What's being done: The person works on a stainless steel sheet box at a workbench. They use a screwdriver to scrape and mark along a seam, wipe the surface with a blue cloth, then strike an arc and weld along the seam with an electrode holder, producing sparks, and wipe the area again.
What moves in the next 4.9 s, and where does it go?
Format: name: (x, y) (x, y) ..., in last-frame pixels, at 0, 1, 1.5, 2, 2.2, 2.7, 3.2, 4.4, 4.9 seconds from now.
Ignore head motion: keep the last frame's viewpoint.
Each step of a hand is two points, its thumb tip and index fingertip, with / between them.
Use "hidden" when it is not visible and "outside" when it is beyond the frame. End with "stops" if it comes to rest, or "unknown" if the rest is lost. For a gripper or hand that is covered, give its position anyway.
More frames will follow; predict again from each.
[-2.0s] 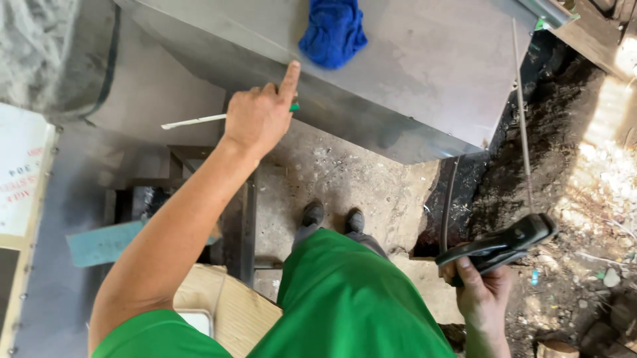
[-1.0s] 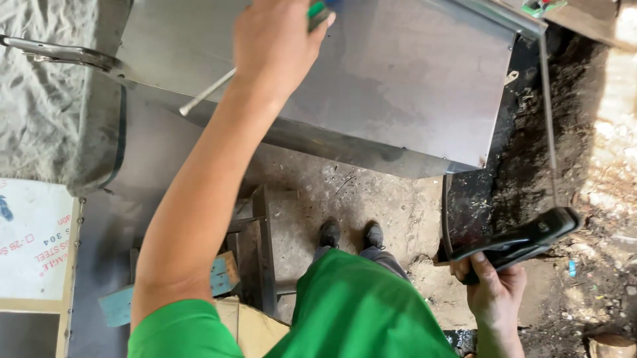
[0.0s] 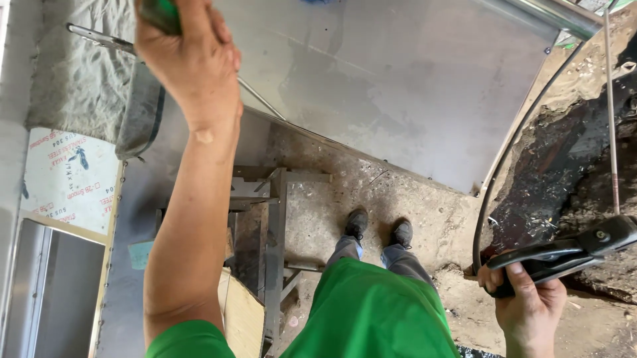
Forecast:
green-handled screwdriver: (214, 62) (154, 144) (157, 115) (266, 155) (298, 173) (302, 167) (275, 178) (305, 193) (303, 172)
black electrode holder with welding rod: (562, 256) (493, 231) (457, 233) (518, 240) (536, 232) (538, 202) (601, 62) outside outside
left hand: outside/(199, 5) (181, 118)/(181, 118) (111, 64)/(155, 95) (248, 121)/(258, 141) (283, 155)/(279, 164) (291, 158)/(293, 165) (266, 146)/(272, 166) (306, 142)/(310, 162) (299, 120)/(307, 144)
right hand: (516, 265)/(505, 270) (452, 244)/(446, 246) (425, 247)/(420, 251) (476, 251)/(469, 257) (496, 247)/(487, 251) (499, 218)/(494, 215) (552, 115)/(572, 94) (572, 14)/outside (572, 62)/(593, 45)

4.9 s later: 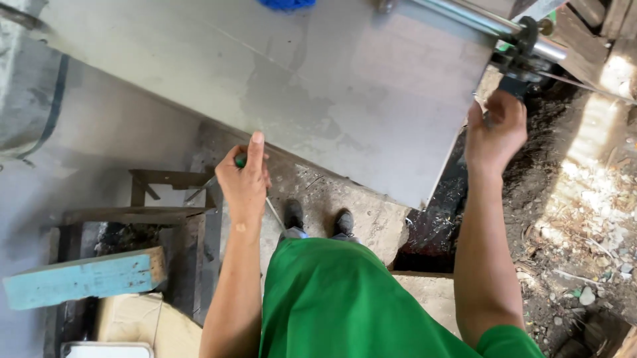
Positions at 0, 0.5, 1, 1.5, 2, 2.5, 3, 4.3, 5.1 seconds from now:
green-handled screwdriver: (259, 189) (243, 188) (249, 191) (202, 196) (341, 219) (381, 208) (380, 189) (246, 232) (212, 221)
left hand: (258, 135)/(263, 159) (245, 131)/(248, 151) (249, 135)/(253, 157) (146, 165)/(180, 183) (333, 286)/(333, 270) (248, 160)/(239, 127) (267, 166)/(263, 139) (270, 148)/(284, 163) (244, 132)/(255, 152)
right hand: (481, 105)/(495, 94) (297, 153)/(310, 132) (284, 154)/(282, 127) (294, 130)/(310, 121) (330, 219)/(318, 207) (349, 187)/(346, 184) (338, 174)/(337, 184) (246, 205)/(242, 209) (280, 181)/(284, 171)

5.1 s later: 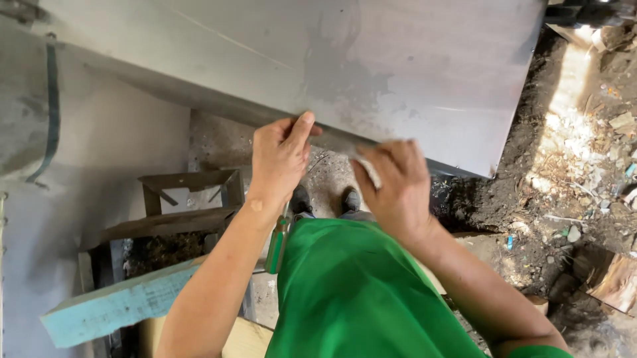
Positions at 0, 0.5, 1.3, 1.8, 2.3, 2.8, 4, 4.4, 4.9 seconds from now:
green-handled screwdriver: (285, 214) (295, 216) (291, 204) (279, 193) (285, 195) (311, 200) (342, 224) (375, 228) (404, 78)
left hand: (309, 112)/(317, 134) (311, 110)/(316, 132) (314, 129)/(317, 118) (315, 123)/(314, 117) (316, 123)/(316, 119) (313, 123)/(313, 116) (298, 115)/(294, 111) (301, 114)/(296, 109) (306, 116)/(294, 109)
right hand: (354, 161)/(360, 150) (315, 190)/(314, 164) (292, 195)/(291, 179) (333, 173)/(343, 159) (366, 143)/(371, 143) (292, 176)/(299, 171) (319, 195)/(320, 195) (351, 195)/(352, 196) (415, 87)/(415, 70)

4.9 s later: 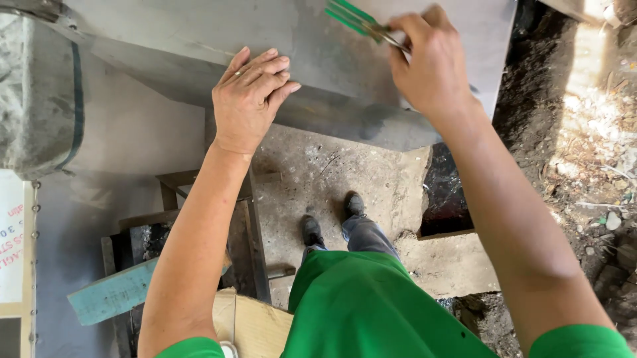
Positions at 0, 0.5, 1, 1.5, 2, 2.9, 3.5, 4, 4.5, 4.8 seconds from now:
green-handled screwdriver: (383, 35) outside stops
black electrode holder with welding rod: hidden hidden hidden hidden hidden hidden outside (632, 131) (612, 206) (600, 213)
left hand: (296, 84)/(284, 78) (295, 84)/(284, 78) (295, 84)/(284, 78) (295, 85)/(285, 80) (322, 96)/(307, 88) (299, 82)/(291, 77) (299, 81)/(291, 76) (302, 80)/(292, 71) (295, 82)/(286, 75) (246, 38)/(241, 48)
right hand: (398, 47)/(395, 28) (351, 67)/(363, 38) (356, 104)/(359, 96) (354, 100)/(362, 101) (356, 100)/(363, 101) (472, 52)/(473, 57) outside outside (635, 215)/(603, 214) (623, 228)/(583, 226)

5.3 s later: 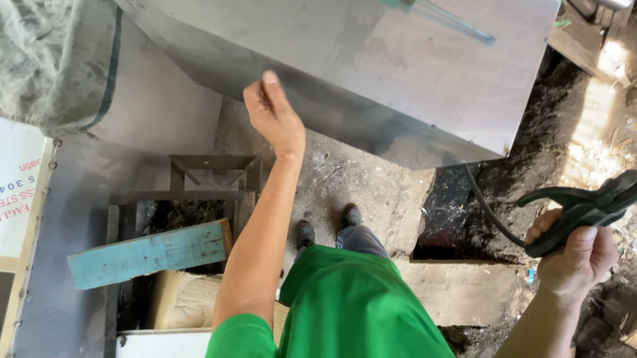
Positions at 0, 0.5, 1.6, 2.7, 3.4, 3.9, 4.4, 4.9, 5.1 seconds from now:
black electrode holder with welding rod: (582, 214) (606, 172) (591, 166) (484, 312) (433, 313) (399, 299) (393, 290) stops
left hand: (273, 76)/(279, 84) (400, 41)/(403, 34) (342, 101)/(329, 71) (377, 133)/(394, 106) (417, 328)/(425, 309) (377, 300)/(388, 290) (371, 291)/(384, 283) stops
right hand: (591, 229)/(561, 223) (613, 189)/(580, 183) (600, 175)/(567, 172) (496, 331)/(505, 288) (435, 338)/(454, 293) (398, 322)/(421, 279) (391, 315)/(415, 275) stops

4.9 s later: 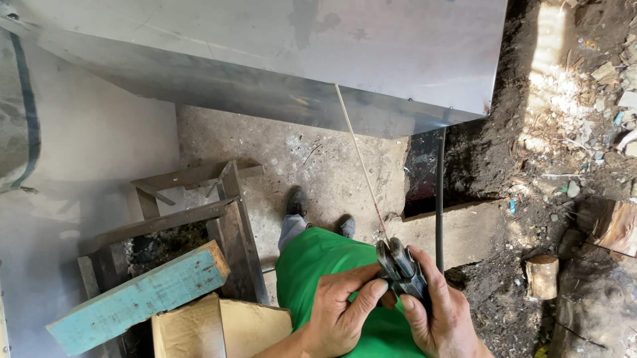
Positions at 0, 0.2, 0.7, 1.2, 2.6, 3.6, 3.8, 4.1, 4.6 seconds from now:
black electrode holder with welding rod: (402, 272) (403, 274) (402, 272) (400, 272) (400, 273) (429, 286) (427, 285) stops
left hand: (381, 283)/(393, 269) (382, 283)/(393, 269) (382, 282)/(393, 267) (381, 282)/(393, 269) (380, 283)/(392, 269) (408, 294)/(415, 279) stops
right hand: (404, 296)/(421, 251) (404, 297)/(420, 251) (405, 295)/(420, 250) (403, 295)/(418, 249) (402, 295)/(417, 249) (426, 305)/(445, 262) (425, 303)/(444, 261) (424, 302)/(443, 260) (421, 300)/(439, 259)

